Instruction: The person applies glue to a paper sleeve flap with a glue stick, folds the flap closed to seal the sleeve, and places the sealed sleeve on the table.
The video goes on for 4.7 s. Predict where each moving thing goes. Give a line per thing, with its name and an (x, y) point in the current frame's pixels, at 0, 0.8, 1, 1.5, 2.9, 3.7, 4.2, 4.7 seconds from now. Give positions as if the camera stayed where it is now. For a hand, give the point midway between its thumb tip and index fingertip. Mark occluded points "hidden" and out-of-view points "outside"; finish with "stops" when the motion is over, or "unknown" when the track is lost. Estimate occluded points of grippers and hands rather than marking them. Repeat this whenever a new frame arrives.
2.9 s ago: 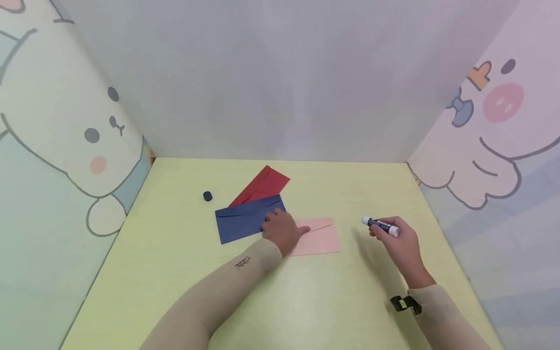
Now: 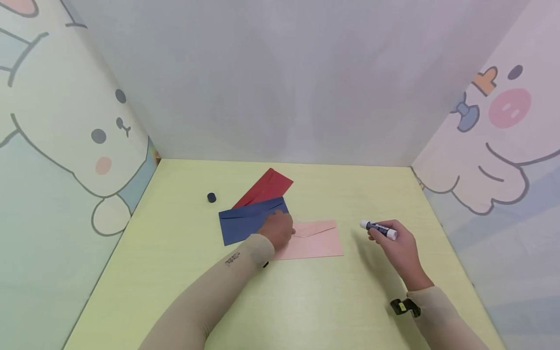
pink paper envelope: (306, 240) (306, 239) (305, 239) (305, 241) (273, 235) (275, 237) (289, 242) (289, 242)
blue and white glue stick: (379, 229) (378, 228) (379, 228) (381, 230) (376, 228) (367, 226) (308, 203) (299, 204)
left hand: (290, 235) (300, 232) (297, 233) (291, 230) (262, 224) (262, 228) (262, 224) (291, 226)
right hand: (375, 230) (375, 229) (376, 229) (377, 230) (372, 228) (364, 227) (306, 206) (295, 210)

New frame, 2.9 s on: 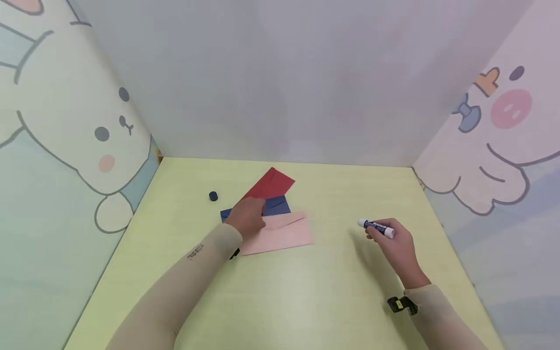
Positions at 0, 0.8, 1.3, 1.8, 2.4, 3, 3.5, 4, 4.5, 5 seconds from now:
pink paper envelope: (276, 233) (278, 235) (292, 240) stops
blue and white glue stick: (377, 227) (368, 225) (310, 202) (300, 203) (300, 198) stops
left hand: (263, 222) (263, 227) (264, 223) (293, 225) (302, 219) stops
right hand: (373, 227) (365, 226) (308, 205) (296, 209) (296, 204) stops

